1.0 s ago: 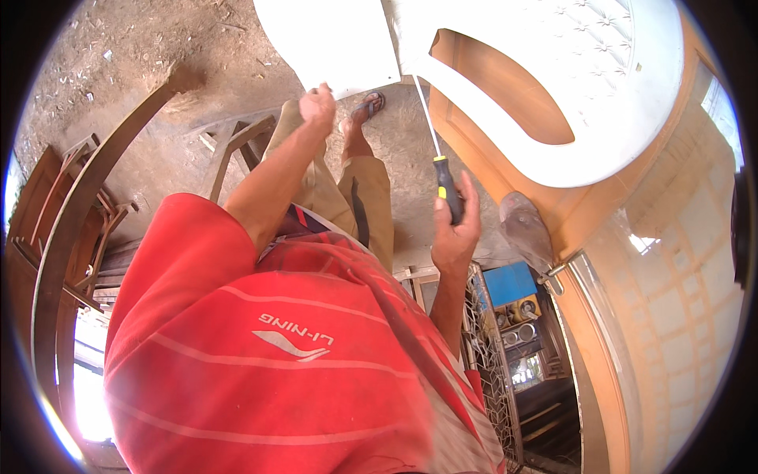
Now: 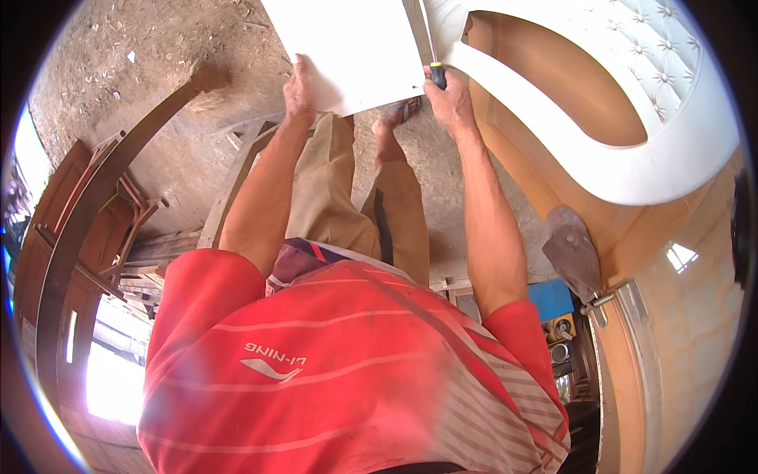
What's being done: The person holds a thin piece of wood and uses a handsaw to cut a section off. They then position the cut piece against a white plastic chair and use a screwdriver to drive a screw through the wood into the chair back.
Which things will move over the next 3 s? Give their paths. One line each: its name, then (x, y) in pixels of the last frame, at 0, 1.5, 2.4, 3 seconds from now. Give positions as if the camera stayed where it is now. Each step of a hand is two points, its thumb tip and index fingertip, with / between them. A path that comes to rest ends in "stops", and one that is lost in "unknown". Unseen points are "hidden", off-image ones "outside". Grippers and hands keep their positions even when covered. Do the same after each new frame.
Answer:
white rectangular wood panel: (349, 41) (255, 211) (282, 338) (271, 327)
screwdriver with black and yellow handle: (434, 57) (417, 191) (204, 309) (190, 293)
left hand: (298, 56)/(317, 75) (262, 286)/(289, 265) (315, 357)/(312, 334) (299, 347)/(300, 324)
right hand: (428, 83)/(429, 74) (421, 236)/(427, 233) (223, 308)/(204, 298) (216, 295)/(196, 280)

